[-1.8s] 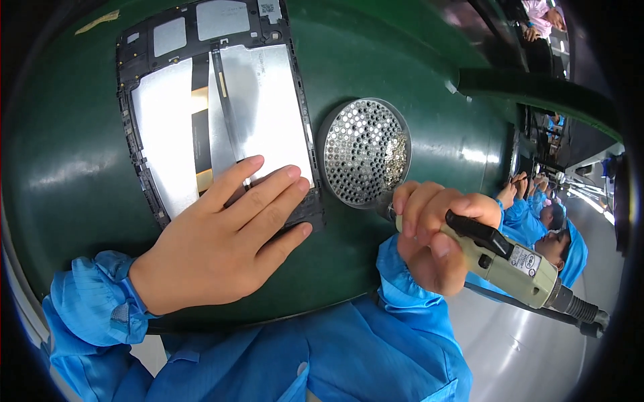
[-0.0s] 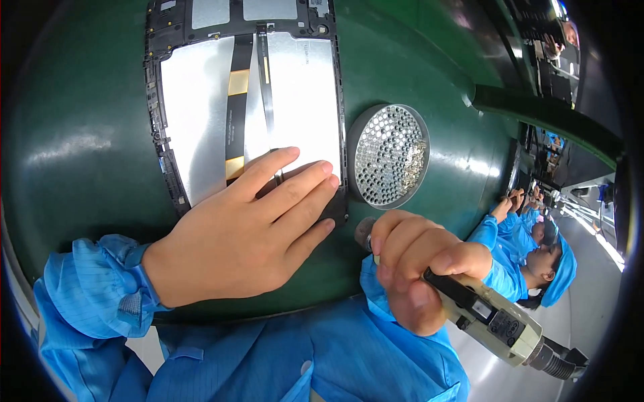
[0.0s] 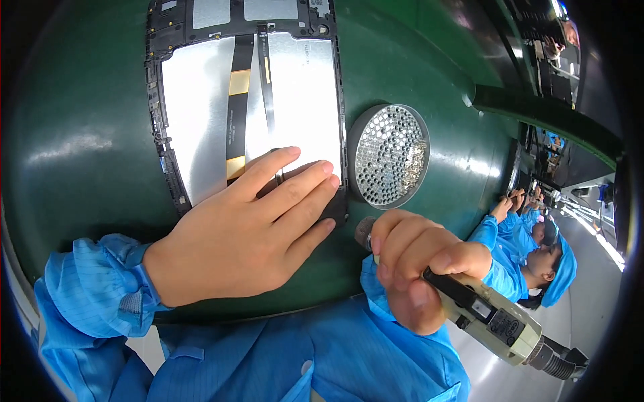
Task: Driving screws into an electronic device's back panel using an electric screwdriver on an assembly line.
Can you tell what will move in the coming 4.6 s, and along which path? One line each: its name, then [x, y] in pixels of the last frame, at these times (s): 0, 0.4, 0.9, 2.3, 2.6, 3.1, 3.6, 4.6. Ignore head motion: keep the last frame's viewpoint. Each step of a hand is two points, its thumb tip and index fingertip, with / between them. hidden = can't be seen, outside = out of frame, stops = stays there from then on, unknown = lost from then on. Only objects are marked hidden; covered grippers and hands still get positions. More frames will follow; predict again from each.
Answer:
pale green electric screwdriver: [478, 312] [504, 274] [497, 270] [450, 342] [497, 304] [511, 249] [511, 240] [512, 220]
black and silver tablet panel: [247, 109] [266, 102] hidden [243, 102] [256, 106] [305, 109] [307, 105] [322, 128]
right hand: [412, 296]/[447, 263] [474, 268]/[503, 231] [450, 257]/[481, 225] [365, 313]/[411, 288] [461, 289]/[510, 260] [493, 230]/[521, 200] [495, 227]/[521, 198] [494, 198]/[509, 174]

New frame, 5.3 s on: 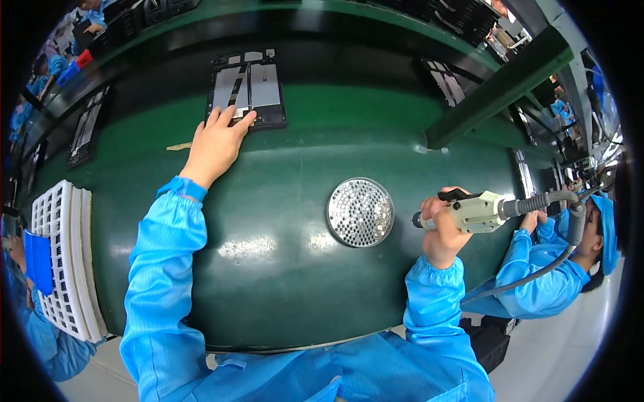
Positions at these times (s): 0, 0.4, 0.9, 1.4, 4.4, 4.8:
pale green electric screwdriver: [473, 213] [465, 217] [463, 218] [465, 220] [432, 175] [432, 175]
black and silver tablet panel: [247, 90] [131, 105] stops
left hand: [236, 133]/[252, 116] [264, 150]/[271, 139] [289, 179]/[276, 183] [288, 187]/[271, 196] [276, 195]/[261, 200] [281, 193]/[267, 198]

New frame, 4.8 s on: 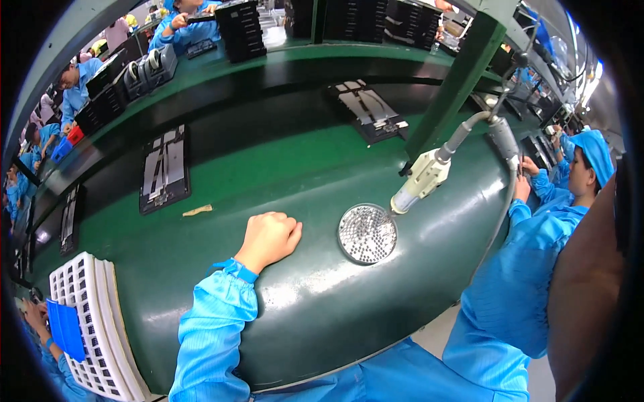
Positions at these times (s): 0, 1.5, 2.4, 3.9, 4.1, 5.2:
pale green electric screwdriver: [423, 179] [449, 181] [442, 203] [482, 197] [494, 197] [514, 245]
black and silver tablet panel: [367, 111] [367, 111] [335, 145] [296, 247] [294, 245] [290, 240]
left hand: [297, 228]/[286, 235] [349, 160]/[341, 147] [313, 173]/[330, 150] [339, 308]/[340, 296] [336, 308]/[335, 297] [350, 299]/[359, 285]

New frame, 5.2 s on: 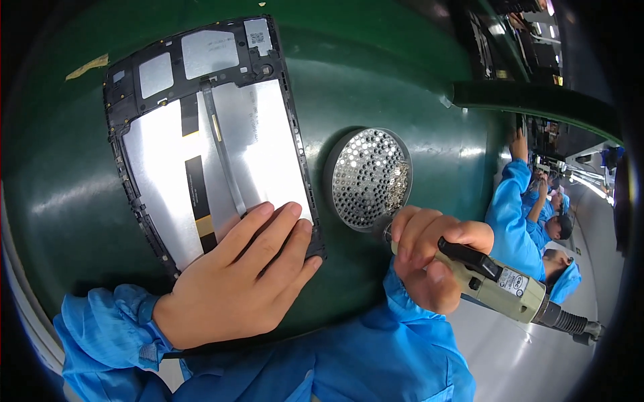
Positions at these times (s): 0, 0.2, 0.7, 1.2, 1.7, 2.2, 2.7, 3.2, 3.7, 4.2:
pale green electric screwdriver: [488, 278] [489, 279] [495, 312] [457, 343] [451, 345] [500, 285] [490, 273] [472, 352] [406, 388] outside
left hand: [288, 278]/[308, 261] [290, 276]/[311, 258] [289, 274]/[307, 255] [300, 274]/[300, 254] [302, 271]/[302, 254] [289, 273]/[304, 256] [288, 272]/[307, 257] [265, 285]/[280, 271] [275, 285]/[282, 273] [273, 279]/[278, 267]
right hand: [435, 273]/[463, 228] [434, 278]/[461, 233] [471, 321]/[505, 274] [398, 339]/[440, 309] [389, 336]/[422, 307] [457, 281]/[490, 228] [440, 266]/[469, 216] [435, 356]/[483, 316] [350, 373]/[392, 350] [332, 369]/[360, 356]

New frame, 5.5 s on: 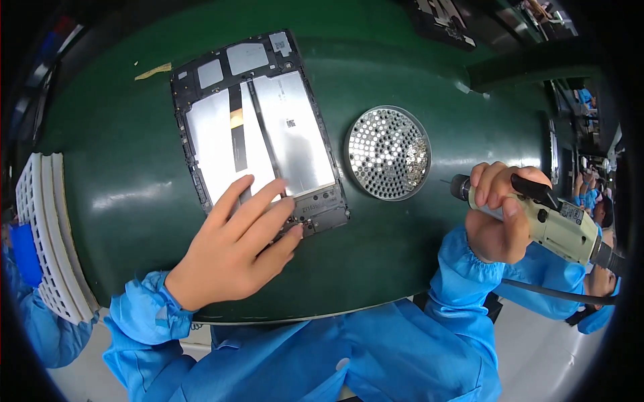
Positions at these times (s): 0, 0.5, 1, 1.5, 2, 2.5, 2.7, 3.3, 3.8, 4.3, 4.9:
pale green electric screwdriver: [538, 218] [535, 194] [517, 168] [510, 165] [518, 165] [526, 169] [532, 175] [533, 183] [537, 189] [523, 212] [501, 199]
black and silver tablet panel: [258, 139] [249, 25] outside stops
black and silver tablet panel: [443, 20] [443, 20] [443, 20] outside [338, 201] [220, 173] [239, 161] [239, 156] [241, 146] [258, 145] [262, 144]
left hand: [277, 252]/[287, 240] [218, 92]/[233, 64] [391, 36]/[391, 1] outside [246, 242]/[256, 215] [216, 235]/[210, 212] [241, 262]/[231, 225] [296, 238]/[303, 220] [296, 250]/[304, 236] [304, 253]/[331, 233] [315, 252]/[341, 235]
right hand: [514, 211]/[529, 164] [498, 177]/[513, 149] [479, 156]/[497, 138] [475, 153]/[496, 139] [486, 153]/[506, 135] [493, 152]/[506, 136] [500, 155]/[510, 136] [498, 164]/[507, 139] [503, 170]/[514, 143] [471, 217]/[492, 159] [451, 210]/[464, 155]

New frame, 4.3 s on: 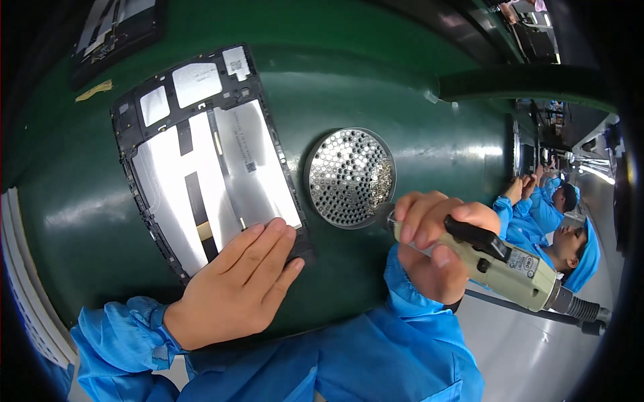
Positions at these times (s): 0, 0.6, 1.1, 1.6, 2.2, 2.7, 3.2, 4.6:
pale green electric screwdriver: [490, 261] [470, 253] [472, 268] [434, 346] [423, 348] [482, 255] [473, 245] [379, 375]
left hand: [268, 282]/[293, 261] [278, 281]/[303, 264] [278, 278]/[301, 263] [283, 274]/[299, 258] [290, 275]/[300, 259] [280, 278]/[298, 261] [277, 278]/[298, 261] [284, 271]/[282, 258]
right hand: [437, 261]/[465, 207] [418, 254]/[437, 203] [430, 269]/[457, 216] [373, 338]/[408, 307] [359, 335]/[385, 305] [436, 245]/[463, 194] [419, 234]/[447, 188] [319, 340]/[331, 321]

